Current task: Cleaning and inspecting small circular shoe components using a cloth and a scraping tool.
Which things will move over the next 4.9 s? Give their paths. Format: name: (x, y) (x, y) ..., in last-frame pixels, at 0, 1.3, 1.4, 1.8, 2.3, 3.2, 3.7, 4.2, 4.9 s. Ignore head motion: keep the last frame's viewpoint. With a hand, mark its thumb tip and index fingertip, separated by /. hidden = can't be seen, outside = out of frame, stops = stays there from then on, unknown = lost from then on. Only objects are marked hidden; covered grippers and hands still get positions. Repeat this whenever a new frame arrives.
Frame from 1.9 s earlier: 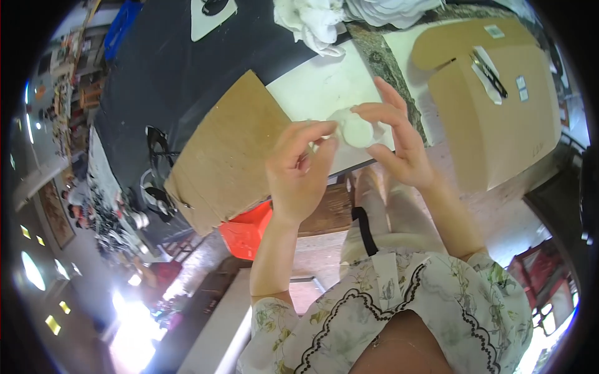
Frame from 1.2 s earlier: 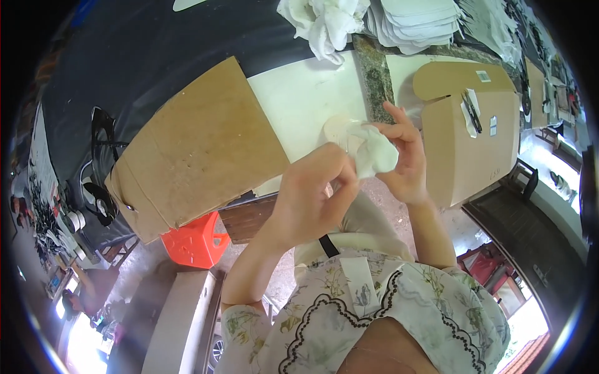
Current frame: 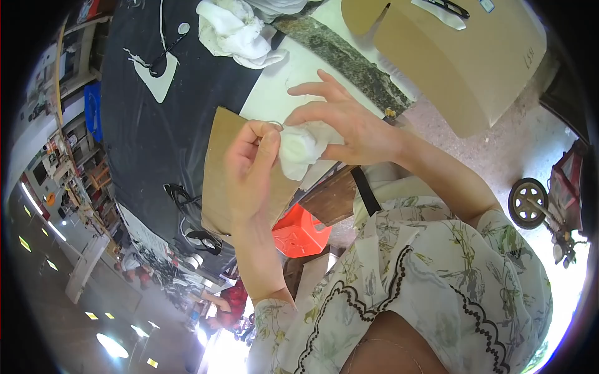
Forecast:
small bottle topped with white cloth: (300, 148) (303, 142) (304, 141) (310, 133) (302, 132) (306, 129) (304, 136) (305, 135) (315, 115)
thin rubber band: (273, 124) (275, 141) (275, 140) (277, 140) (278, 154) (282, 137) (313, 145) (308, 150) (292, 138)
left hand: (273, 131)/(278, 137) (330, 139)/(284, 123) (330, 144)/(280, 127) (313, 147)/(283, 122) (316, 140)/(287, 130) (315, 150)/(291, 128) (307, 147)/(287, 135) (318, 136)/(297, 124) (279, 152)/(263, 147)
right hand: (316, 148)/(293, 122) (301, 173)/(279, 129) (299, 169)/(281, 127) (300, 153)/(287, 118) (303, 143)/(284, 121) (299, 141)/(289, 120) (305, 144)/(289, 123) (305, 147)/(283, 114) (310, 132)/(297, 104)

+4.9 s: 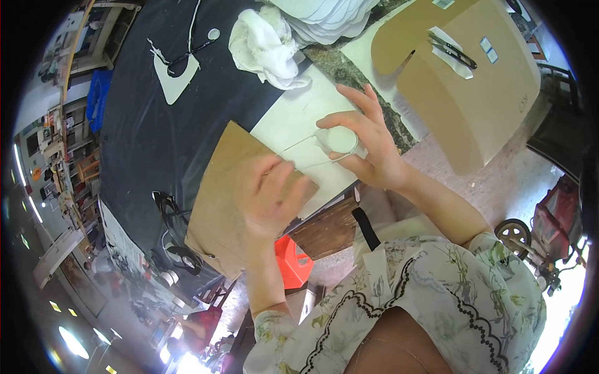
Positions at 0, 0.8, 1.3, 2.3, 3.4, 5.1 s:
small bottle topped with white cloth: (340, 140) (334, 149) (334, 147) (331, 148) (332, 127) (332, 136)
thin rubber band: (314, 159) (311, 171) (300, 157) (283, 141) (314, 153) (284, 139)
left hand: (297, 172)/(286, 162) (311, 140)/(311, 161) (293, 139)/(294, 162) (270, 130)/(275, 119) (296, 163)/(290, 164) (285, 130)/(290, 117)
right hand: (331, 156)/(325, 127) (324, 169)/(326, 135) (330, 162)/(327, 129) (327, 164)/(324, 132) (332, 144)/(329, 114) (332, 150)/(325, 127)

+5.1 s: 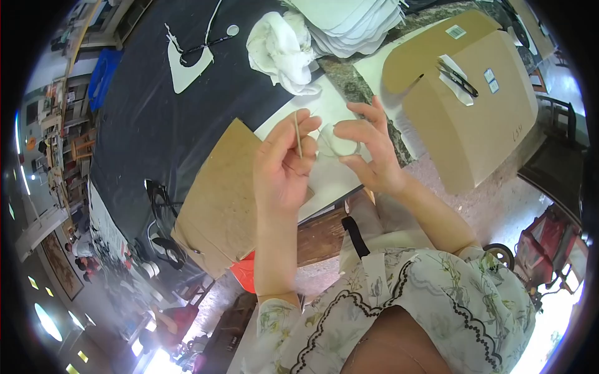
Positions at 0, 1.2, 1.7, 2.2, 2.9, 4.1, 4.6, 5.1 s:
small bottle topped with white cloth: (342, 142) (328, 147) (336, 142) (337, 144) (338, 133) (336, 137) (324, 151) (333, 139)
thin rubber band: (299, 138) (322, 159) (315, 155) (309, 137) (334, 151) (330, 157) (310, 143) (298, 151)
left hand: (301, 130)/(308, 119) (345, 152)/(326, 130) (296, 140)/(296, 129) (314, 105)/(312, 96) (330, 153)/(323, 159) (314, 154)/(290, 178) (316, 179)/(314, 181) (316, 175)/(304, 187)
right hand: (340, 156)/(337, 133) (328, 157)/(333, 133) (332, 159)/(336, 129) (333, 160)/(335, 131) (337, 148)/(336, 120) (335, 151)/(333, 125) (326, 163)/(320, 139) (334, 154)/(332, 127)

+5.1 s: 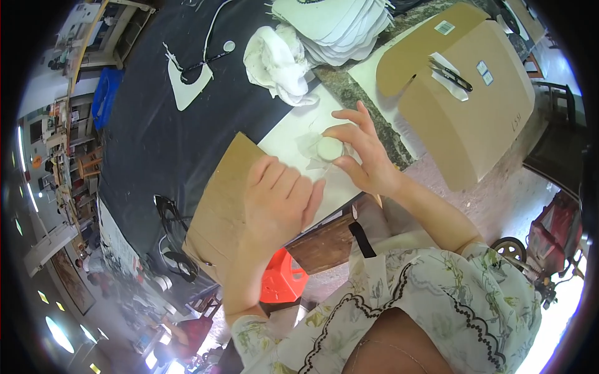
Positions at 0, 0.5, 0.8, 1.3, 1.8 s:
small bottle topped with white cloth: (328, 149) (318, 155) (316, 158) (315, 158) (326, 148)
thin rubber band: (296, 163) (286, 170) (308, 161) (310, 170) (326, 171)
left hand: (314, 184)/(303, 197) (288, 165)/(284, 150) (327, 163)/(303, 146) (327, 168)/(304, 153) (321, 187)/(313, 196)
right hand: (331, 163)/(327, 137) (323, 168)/(319, 141) (321, 172)/(316, 144) (322, 171)/(311, 149) (329, 165)/(324, 139)

